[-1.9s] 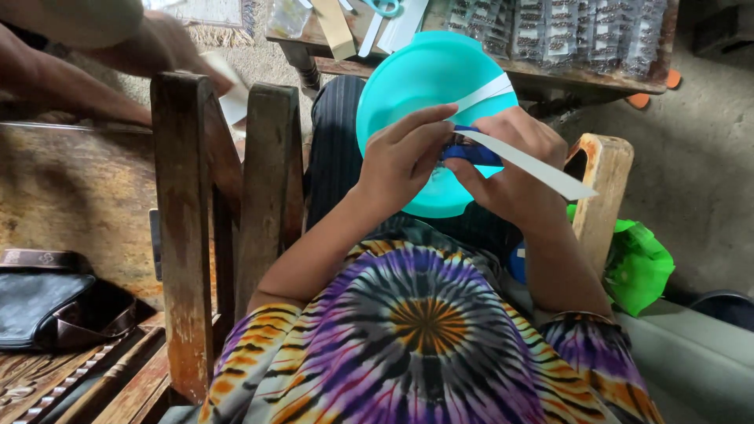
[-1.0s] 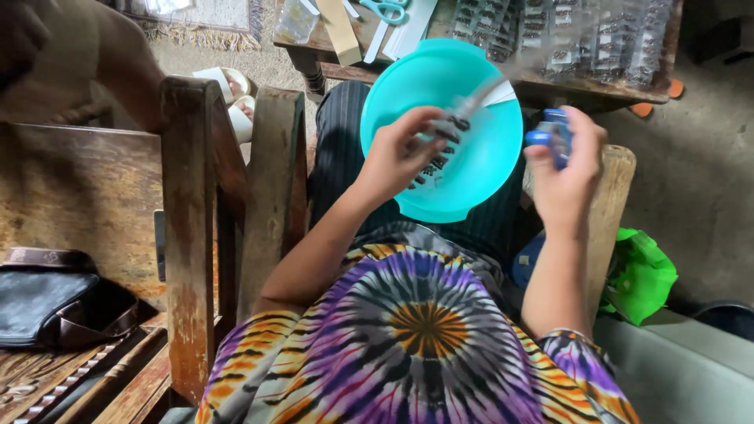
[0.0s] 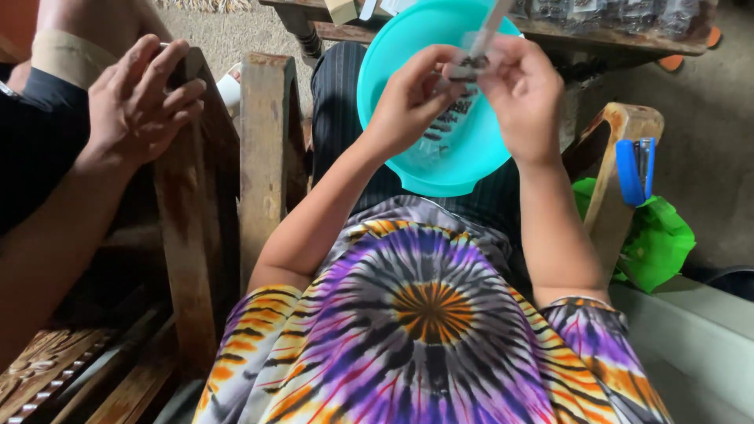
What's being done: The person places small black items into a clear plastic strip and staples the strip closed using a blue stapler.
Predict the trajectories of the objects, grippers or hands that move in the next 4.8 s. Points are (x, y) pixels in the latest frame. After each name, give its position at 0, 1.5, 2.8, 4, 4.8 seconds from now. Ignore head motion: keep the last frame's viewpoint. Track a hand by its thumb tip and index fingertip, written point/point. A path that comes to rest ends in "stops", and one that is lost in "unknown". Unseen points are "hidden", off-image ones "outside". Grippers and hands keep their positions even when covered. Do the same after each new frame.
small clear packet of black items: hidden (432, 114) (451, 133) (467, 145) (462, 169)
left hand: (465, 89)/(466, 64) (418, 119)/(417, 125) (443, 147)/(448, 115) (458, 148)/(461, 148) (461, 158)/(464, 146)
right hand: (478, 70)/(488, 48) (442, 125)/(447, 95) (451, 147)/(455, 148) (476, 150)/(478, 151) (482, 147)/(482, 154)

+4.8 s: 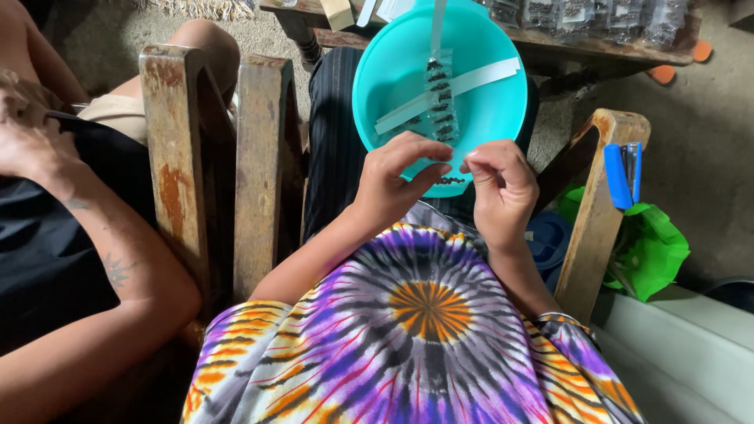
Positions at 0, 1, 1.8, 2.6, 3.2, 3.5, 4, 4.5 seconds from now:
cardboard strip with stapled clear packets: (438, 82) (438, 82) (438, 82) (447, 86) (522, 151) (515, 167) (505, 175) (502, 176)
small clear packet of black items: (450, 173) (455, 164) (466, 159) (499, 141) (522, 153) (497, 179) (490, 185) (487, 186)
left hand: (449, 163)/(451, 152) (445, 155)/(452, 149) (459, 148)/(463, 161) (435, 66)/(436, 57) (494, 159)/(512, 137) (480, 179)/(509, 155) (468, 184)/(503, 165) (462, 185)/(502, 165)
right hand: (469, 153)/(469, 159) (473, 155)/(473, 152) (475, 148)/(474, 150) (520, 136)/(516, 136) (539, 134)/(545, 132) (513, 158)/(523, 152) (503, 166)/(511, 164) (503, 167)/(512, 164)

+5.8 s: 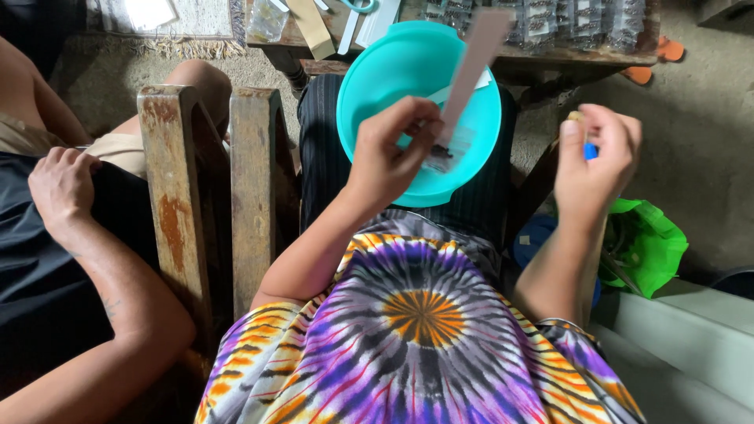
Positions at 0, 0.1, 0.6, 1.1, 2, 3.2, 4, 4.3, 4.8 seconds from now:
blue stapler: (591, 153) (599, 153) (577, 140) (487, 147) (468, 149) (585, 156) (595, 170) stops
cardboard strip with stapled clear packets: (445, 132) (437, 118) (433, 123) (455, 135) (461, 142) (407, 97) (430, 110) (434, 104) (447, 111)
small clear packet of black items: (444, 150) (435, 141) (433, 138) (450, 152) (443, 147) (411, 38) (416, 55) (428, 50) (451, 72)
left hand: (433, 124)/(437, 124) (423, 117)/(425, 118) (423, 113)/(426, 113) (446, 130)/(449, 133) (474, 180)/(470, 126) (406, 105)/(412, 87) (395, 100)/(428, 92) (431, 144)/(430, 92) (440, 170)/(452, 133)
right hand: (573, 121)/(584, 110) (580, 130)/(621, 117) (569, 146)/(592, 125) (457, 176)/(486, 112) (457, 174)/(482, 129) (566, 146)/(611, 123) (436, 167)/(442, 152) (434, 169)/(441, 147) (457, 141)/(464, 124)

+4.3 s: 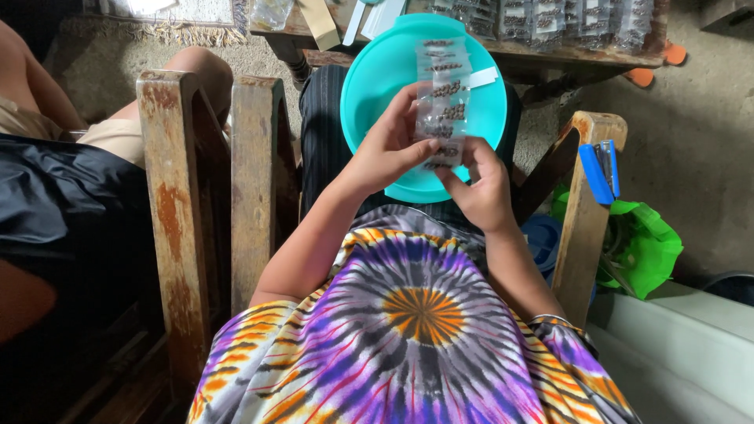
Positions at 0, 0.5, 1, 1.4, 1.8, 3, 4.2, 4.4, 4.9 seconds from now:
cardboard strip with stapled clear packets: (443, 101) (457, 109) (474, 111) (543, 109) (543, 107) (418, 95) stops
small clear packet of black items: (438, 45) (461, 69) (485, 70) (565, 68) (563, 67) hidden hidden hidden hidden
small clear packet of black items: hidden hidden (418, 160) (418, 160) (420, 165) (428, 135) (454, 158) (453, 165) (459, 167)
left hand: (439, 141)/(439, 89) (446, 168)/(460, 131) (441, 109)/(452, 84) (421, 145)/(421, 139) (416, 155)/(411, 158) (421, 122)/(429, 117) (446, 154)/(431, 134) (446, 147)/(423, 132) (442, 151)/(452, 145)
right hand: (438, 167)/(447, 144) (464, 139)/(471, 123) (466, 140)/(473, 134) (529, 124)/(547, 116) (528, 123)/(545, 114) (431, 133)/(432, 132) (471, 139)/(500, 136) (469, 146)/(483, 153) (464, 154)/(471, 150)

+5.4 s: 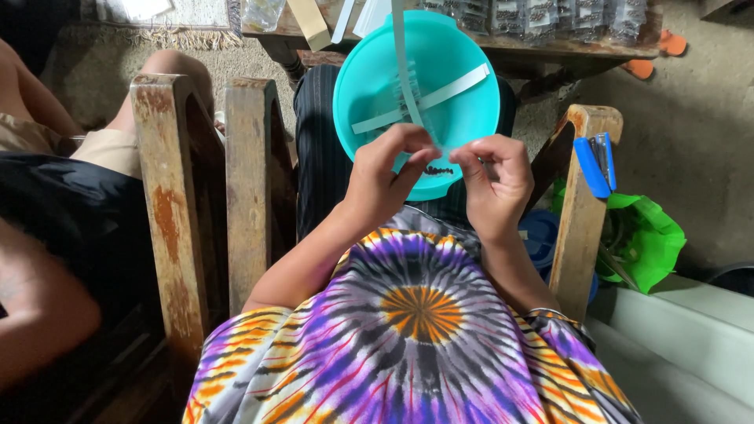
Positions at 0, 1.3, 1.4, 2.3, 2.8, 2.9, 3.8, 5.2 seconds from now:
cardboard strip with stapled clear packets: (408, 94) (405, 101) (406, 101) (489, 105) (476, 150) (461, 155) (471, 145) (467, 146)
small clear packet of black items: (439, 167) (481, 127) (492, 131) (514, 154) (452, 180) (449, 186) (462, 169) (460, 173)
left hand: (431, 149)/(434, 145) (406, 75)/(407, 61) (409, 73)/(411, 59) (504, 68)/(489, 77) (492, 99)/(476, 110) (478, 83)/(482, 92) (456, 168)/(481, 138) (455, 157)/(473, 144)
right hand: (457, 150)/(466, 148) (504, 122)/(501, 123) (514, 126)/(511, 127) (541, 147)/(538, 145) (467, 172)/(467, 172) (466, 171)/(463, 172) (479, 148)/(479, 152) (468, 150)/(469, 156)

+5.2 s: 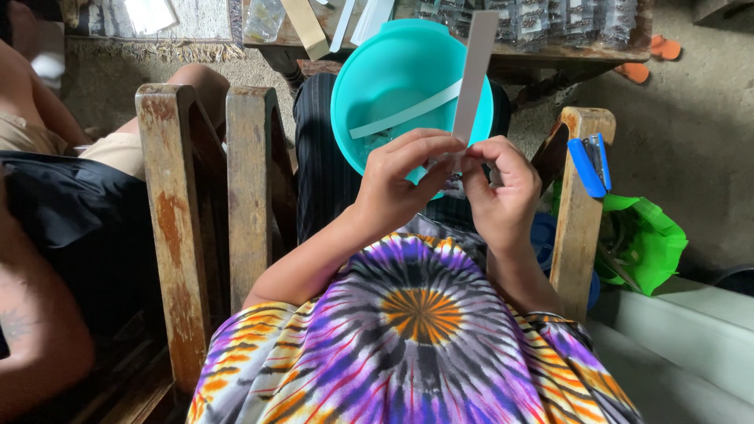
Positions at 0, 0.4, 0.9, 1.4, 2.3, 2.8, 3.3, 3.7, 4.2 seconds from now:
blue stapler: (589, 164) (589, 164) (589, 164) (589, 164) (586, 151) (509, 142) (484, 147) stops
cardboard strip with stapled clear packets: (459, 147) (459, 147) (459, 139) (455, 136) (442, 109) (464, 123) stops
small clear packet of black items: (455, 174) (452, 176) (449, 171) (450, 161) (443, 135) (459, 151) (449, 156) stops
left hand: (450, 158)/(466, 145) (450, 154)/(466, 144) (452, 143)/(468, 134) (450, 137)/(460, 129) (433, 120)/(441, 106) (454, 136)/(466, 131) (451, 140)/(469, 135) (450, 139)/(471, 132) (450, 137)/(471, 128)
right hand: (462, 152)/(464, 158) (462, 150)/(462, 154) (457, 144)/(461, 146) (456, 135)/(461, 140) (567, 150)/(603, 146) (488, 176)/(500, 113) (451, 170)/(477, 132) stops

